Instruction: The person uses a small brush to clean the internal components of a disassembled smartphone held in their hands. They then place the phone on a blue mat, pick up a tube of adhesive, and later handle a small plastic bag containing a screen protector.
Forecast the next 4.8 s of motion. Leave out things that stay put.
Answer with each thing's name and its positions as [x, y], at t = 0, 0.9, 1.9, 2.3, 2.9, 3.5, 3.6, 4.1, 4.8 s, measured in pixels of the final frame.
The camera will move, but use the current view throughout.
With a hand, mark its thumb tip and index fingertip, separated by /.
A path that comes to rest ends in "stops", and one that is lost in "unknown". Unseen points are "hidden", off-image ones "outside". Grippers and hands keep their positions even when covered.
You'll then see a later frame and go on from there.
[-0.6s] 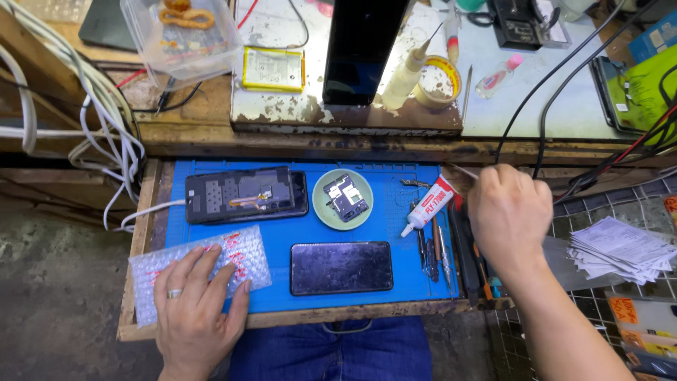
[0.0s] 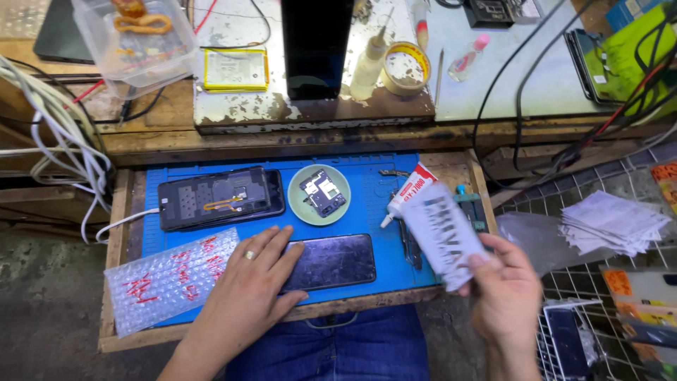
translucent plastic sheet printed PRIVACY: [444, 233] [401, 222] [377, 227] [390, 220] [393, 220] [390, 216] [388, 214] [380, 215] [368, 220]
right hand: [475, 257]/[481, 238] [397, 251]/[408, 230] [388, 246]/[393, 232] [381, 245]/[394, 225] [380, 246]/[394, 225] [377, 245]/[392, 222] [377, 242]/[390, 215] [376, 244]/[385, 219] [377, 246]/[379, 219]

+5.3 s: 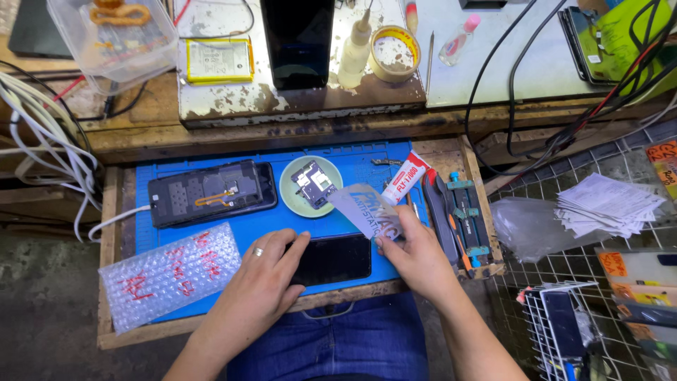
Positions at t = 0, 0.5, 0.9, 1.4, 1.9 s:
translucent plastic sheet printed PRIVACY: [367, 212] [380, 208] [345, 245] [335, 245] [332, 246]
smartphone with glossy black screen: [325, 260] [297, 275] stops
left hand: [302, 294]/[305, 236] [300, 289]/[300, 240] [234, 255]/[223, 219] unknown
right hand: [381, 241]/[384, 211] [392, 235]/[396, 214] [367, 276]/[368, 244] [358, 266]/[367, 239] [358, 266]/[369, 242]

